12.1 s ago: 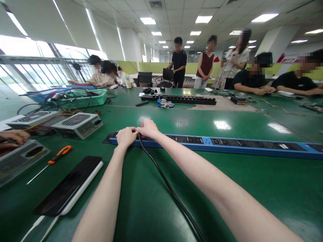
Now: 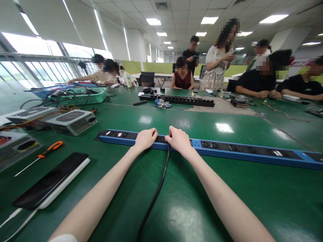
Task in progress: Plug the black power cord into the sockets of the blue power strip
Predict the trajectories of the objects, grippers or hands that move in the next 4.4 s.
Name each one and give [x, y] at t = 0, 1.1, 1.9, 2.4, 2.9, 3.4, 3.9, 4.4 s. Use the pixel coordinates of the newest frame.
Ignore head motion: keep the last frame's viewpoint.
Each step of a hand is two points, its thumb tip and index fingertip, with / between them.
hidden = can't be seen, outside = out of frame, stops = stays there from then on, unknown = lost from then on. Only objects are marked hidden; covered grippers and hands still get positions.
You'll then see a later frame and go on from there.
black power cord with plug: [159, 190] [159, 192] [180, 179] [197, 187] [193, 191] [192, 193] stops
right hand: [169, 137]/[170, 135] [168, 136]/[173, 138] [183, 120]/[181, 130] [201, 137]/[205, 145] [198, 138]/[202, 144] [196, 140]/[201, 144] stops

